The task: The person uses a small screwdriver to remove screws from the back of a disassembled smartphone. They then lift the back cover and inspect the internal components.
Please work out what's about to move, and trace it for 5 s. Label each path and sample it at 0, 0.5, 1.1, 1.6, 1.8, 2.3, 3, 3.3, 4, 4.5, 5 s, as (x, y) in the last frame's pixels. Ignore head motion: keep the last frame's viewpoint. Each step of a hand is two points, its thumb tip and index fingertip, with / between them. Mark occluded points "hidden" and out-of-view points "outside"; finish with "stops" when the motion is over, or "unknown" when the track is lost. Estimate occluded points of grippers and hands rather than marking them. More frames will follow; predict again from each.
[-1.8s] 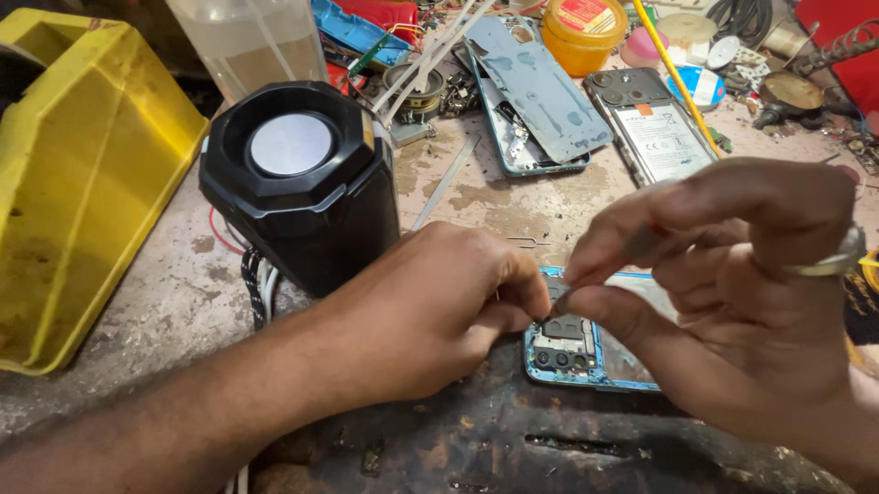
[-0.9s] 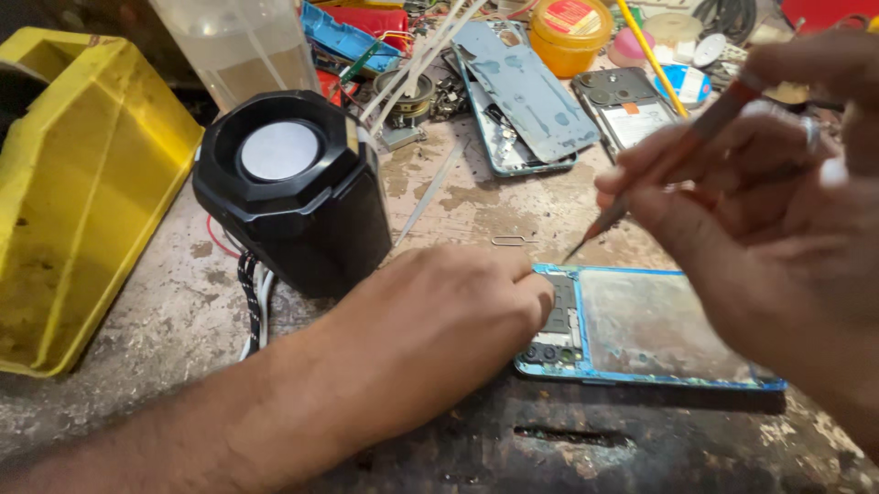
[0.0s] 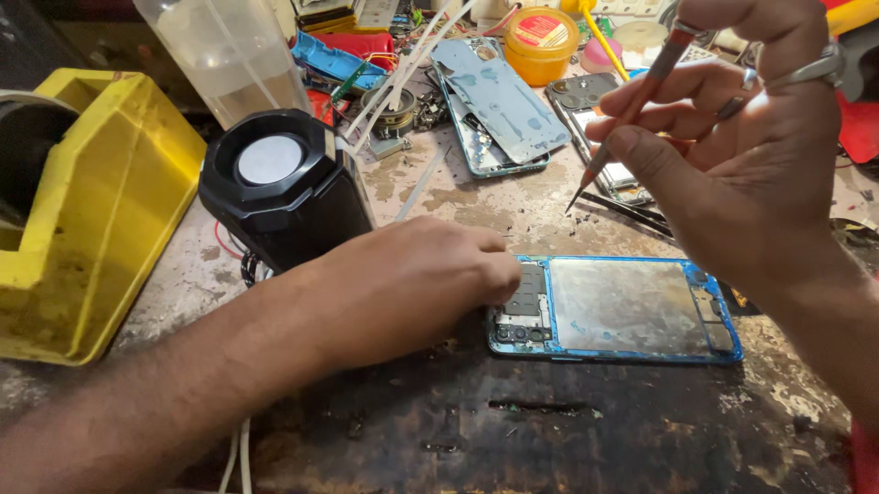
blue smartphone without back cover: (614, 309) (611, 308) (610, 308) (607, 309) (606, 310) (603, 304) (603, 304) (603, 304) (603, 304) (595, 304) (569, 187)
small red precision screwdriver: (632, 110) (626, 116) (621, 120) (635, 112) (625, 122) (653, 100) (650, 105) (646, 104) (676, 133) (716, 192) (716, 192)
left hand: (476, 299)/(484, 292) (498, 321)/(478, 315) (493, 314)/(476, 300) (482, 319)/(472, 301) (480, 313)/(474, 290) (551, 216)/(545, 203) (542, 214)/(554, 190) (547, 210)/(551, 193) (345, 358)/(331, 350) (535, 370)/(490, 222) (570, 187)/(473, 150)
right hand: (619, 135)/(686, 40) (603, 138)/(670, 43) (600, 144)/(657, 36) (617, 135)/(656, 35) (606, 141)/(643, 42) (628, 117)/(678, 7) (633, 115)/(666, 8) (628, 114)/(664, 14) (677, 154)/(683, 143) (593, 322)/(568, 233) (617, 239)/(627, 206)

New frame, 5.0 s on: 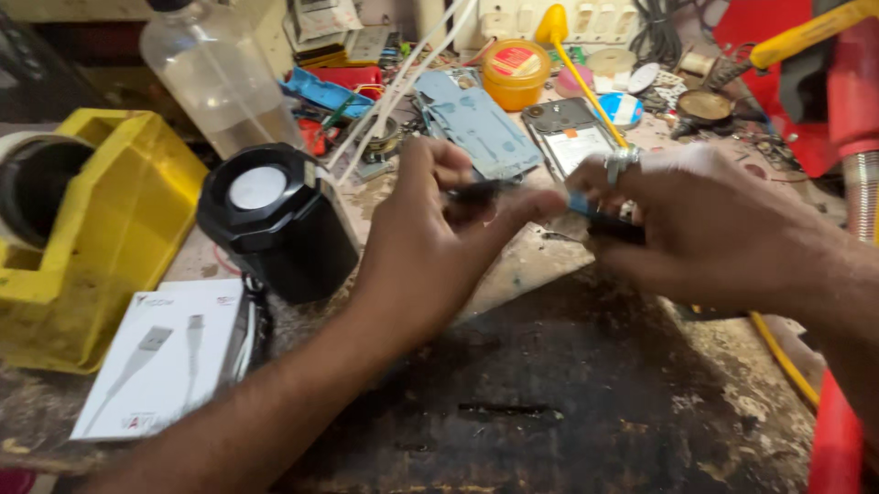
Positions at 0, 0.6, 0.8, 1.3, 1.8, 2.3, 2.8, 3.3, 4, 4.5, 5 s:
blue smartphone without back cover: (549, 206) (591, 197) (587, 221) (602, 199) (592, 152) (579, 164) (588, 164) (551, 154) (463, 170) (448, 158) (484, 172)
left hand: (545, 207)/(459, 172) (575, 179)/(580, 150) (581, 205)/(587, 182) (519, 126)/(580, 138) (559, 167)/(550, 140) (559, 177)/(545, 151) (545, 157)/(539, 133) (522, 145)/(481, 136) (439, 103)/(476, 126) (417, 96)/(458, 106) (471, 107)/(473, 110)
right hand: (601, 253)/(610, 222) (639, 134)/(615, 132) (642, 165)/(606, 142) (682, 88)/(649, 104) (704, 65)/(680, 95) (664, 89)/(663, 114) (682, 114)/(652, 108) (577, 211)/(591, 187) (624, 174)/(627, 154) (520, 295)/(505, 286) (585, 196)/(573, 188)

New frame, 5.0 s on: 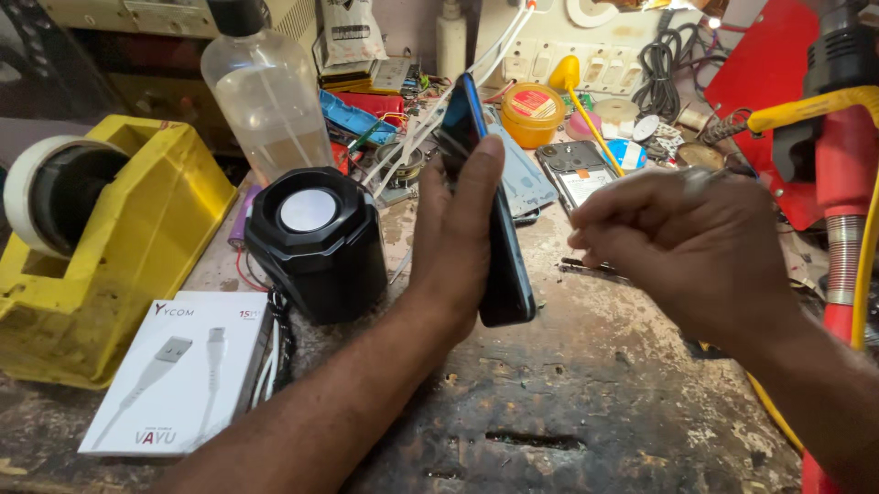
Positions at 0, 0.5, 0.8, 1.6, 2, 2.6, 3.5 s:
blue smartphone without back cover: (494, 206) (502, 217) (501, 218) (490, 222) (493, 220) (502, 225) (504, 226)
left hand: (488, 146)/(483, 146) (504, 167)/(488, 163) (504, 171)/(479, 166) (506, 175)/(466, 177) (510, 173)/(466, 178) (523, 177)/(477, 182) (527, 179)/(477, 183)
right hand: (586, 235)/(575, 227) (565, 257)/(569, 245) (566, 268)/(574, 253) (550, 279)/(553, 271) (552, 274)/(553, 265) (587, 223)/(596, 216) (570, 285)/(575, 272)

